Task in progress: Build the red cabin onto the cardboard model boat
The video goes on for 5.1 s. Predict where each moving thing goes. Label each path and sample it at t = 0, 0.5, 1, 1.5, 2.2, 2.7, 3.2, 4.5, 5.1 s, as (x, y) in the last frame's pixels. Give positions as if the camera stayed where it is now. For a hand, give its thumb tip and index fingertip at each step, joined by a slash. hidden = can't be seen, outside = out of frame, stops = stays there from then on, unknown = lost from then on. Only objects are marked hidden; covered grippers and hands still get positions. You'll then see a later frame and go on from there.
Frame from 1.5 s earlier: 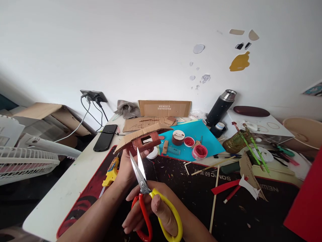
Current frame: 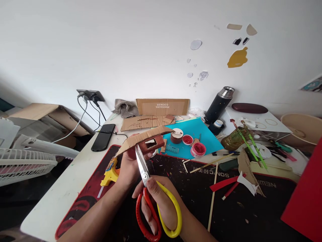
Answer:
cardboard model boat with red cabin: (148, 141) (148, 141) (149, 141) (150, 142) (151, 142) (147, 145) (140, 150) (139, 150) (134, 145)
scissors with red and yellow handles: (147, 184) (148, 184) (149, 185) (150, 184) (154, 180) (158, 178) (163, 178) (161, 174) (159, 173)
left hand: (155, 152)/(143, 148) (155, 152)/(145, 142) (159, 153)/(148, 142) (159, 155)/(150, 148) (153, 154)/(149, 144) (151, 158)/(148, 144) (137, 160)/(141, 141) (140, 152)/(140, 140) (130, 141)/(133, 133)
right hand: (148, 174)/(128, 196) (146, 175)/(130, 198) (146, 175)/(135, 201) (145, 175)/(138, 199) (156, 166)/(137, 193) (166, 159)/(146, 193) (170, 162)/(149, 191) (164, 159)/(143, 183) (158, 167)/(141, 181)

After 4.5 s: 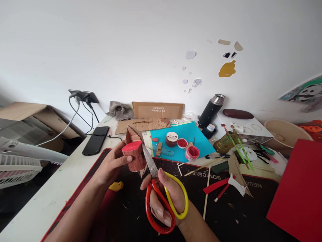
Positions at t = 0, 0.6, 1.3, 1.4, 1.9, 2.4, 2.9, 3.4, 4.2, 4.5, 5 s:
cardboard model boat with red cabin: (135, 154) (129, 149) (143, 169) (146, 171) (148, 173) (150, 173) (151, 171) (151, 170) (149, 169) (149, 170) (145, 164)
scissors with red and yellow handles: (156, 177) (155, 177) (171, 152) (170, 153) (170, 157) (169, 157) (169, 156) (168, 157) (166, 158) (166, 159) (173, 154)
left hand: (135, 156)/(135, 144) (126, 145)/(129, 136) (136, 167)/(145, 150) (139, 169)/(148, 152) (143, 166)/(152, 159) (144, 165)/(153, 160) (146, 163)/(153, 158) (146, 163)/(153, 157) (144, 162)/(151, 157) (145, 167)/(153, 155) (146, 167)/(145, 147)
right hand: (160, 162)/(138, 188) (154, 170)/(136, 185) (162, 146)/(158, 150) (160, 149)/(157, 153) (161, 154)/(158, 156) (161, 154)/(159, 159) (163, 153)/(162, 164) (161, 155)/(160, 164) (159, 157)/(158, 165) (159, 159)/(157, 163) (170, 151)/(158, 154)

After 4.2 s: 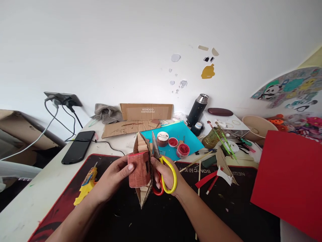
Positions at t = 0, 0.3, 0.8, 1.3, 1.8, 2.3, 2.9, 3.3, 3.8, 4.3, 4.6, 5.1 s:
cardboard model boat with red cabin: (140, 169) (140, 171) (136, 164) (142, 161) (142, 161) (137, 177) (155, 156) (148, 152) (147, 150) (147, 150) (146, 151) (132, 138)
scissors with red and yellow handles: (157, 157) (156, 159) (163, 153) (160, 156) (159, 159) (168, 156) (183, 152) (181, 154) (181, 155) (180, 154) (179, 154) (179, 156)
left hand: (135, 163)/(142, 158) (136, 167)/(144, 155) (137, 167)/(136, 147) (141, 172)/(138, 146) (141, 171)/(138, 147) (140, 174)/(145, 158) (120, 175)/(135, 145) (122, 150)/(128, 145) (122, 145)/(126, 148) (123, 145)/(128, 147) (123, 146)/(129, 147) (111, 143)/(116, 142)
right hand: (151, 155)/(150, 165) (150, 157)/(149, 163) (161, 148)/(149, 154) (154, 154)/(150, 158) (151, 157)/(149, 163) (159, 151)/(155, 151) (172, 142)/(174, 152) (173, 140)/(170, 149) (174, 141)/(167, 144) (172, 142)/(166, 145) (171, 143)/(166, 145) (176, 142)/(162, 144)

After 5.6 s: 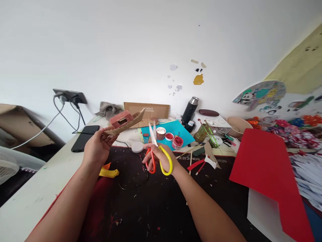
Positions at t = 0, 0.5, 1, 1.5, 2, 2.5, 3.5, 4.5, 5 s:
cardboard model boat with red cabin: (122, 122) (129, 126) (137, 129) (140, 132) (142, 133) (140, 132) (148, 140) stops
scissors with red and yellow handles: (155, 145) (167, 159) (207, 167) (208, 166) (209, 168) stops
left hand: (104, 129)/(106, 128) (110, 131)/(112, 130) (118, 133)/(120, 132) (123, 134)/(122, 135) (124, 134)/(126, 134) (122, 135)/(126, 134) (131, 135)/(134, 137) (143, 140)/(141, 136) (145, 141)/(143, 137)
right hand: (150, 142)/(141, 147) (159, 159)/(158, 162) (198, 167)/(201, 170) (202, 167)/(207, 169) (203, 169)/(210, 167) (208, 172)/(212, 166) (165, 136)/(161, 142) (165, 139)/(157, 148) (164, 139)/(159, 151)

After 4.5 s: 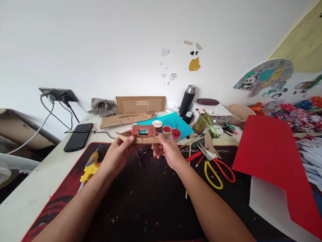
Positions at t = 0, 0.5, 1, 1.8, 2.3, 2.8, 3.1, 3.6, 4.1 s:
left hand: (136, 135)/(135, 131) (138, 136)/(137, 132) (135, 135)/(137, 132) (133, 134)/(135, 133) (133, 134)/(135, 131) (136, 135)/(138, 131) (136, 135)/(139, 132) (135, 135)/(137, 131) (123, 127)/(133, 129)
right hand: (159, 133)/(153, 142) (159, 133)/(155, 145) (160, 132)/(158, 143) (162, 131)/(160, 146) (165, 131)/(160, 145) (164, 130)/(163, 144) (163, 130)/(163, 144) (163, 130)/(163, 144) (168, 129)/(160, 146)

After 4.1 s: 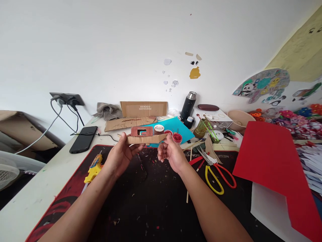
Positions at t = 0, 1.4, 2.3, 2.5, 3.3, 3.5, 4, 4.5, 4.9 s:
left hand: (127, 130)/(136, 132) (138, 138)/(139, 134) (142, 142)/(142, 134) (142, 142)/(142, 133) (143, 142)/(143, 135) (142, 141)/(143, 134) (142, 141)/(142, 137) (143, 141)/(142, 134) (143, 141)/(142, 134)
right hand: (169, 132)/(161, 149) (158, 139)/(157, 148) (158, 142)/(157, 151) (158, 141)/(158, 150) (157, 141)/(161, 151) (157, 141)/(160, 150) (159, 139)/(163, 151) stops

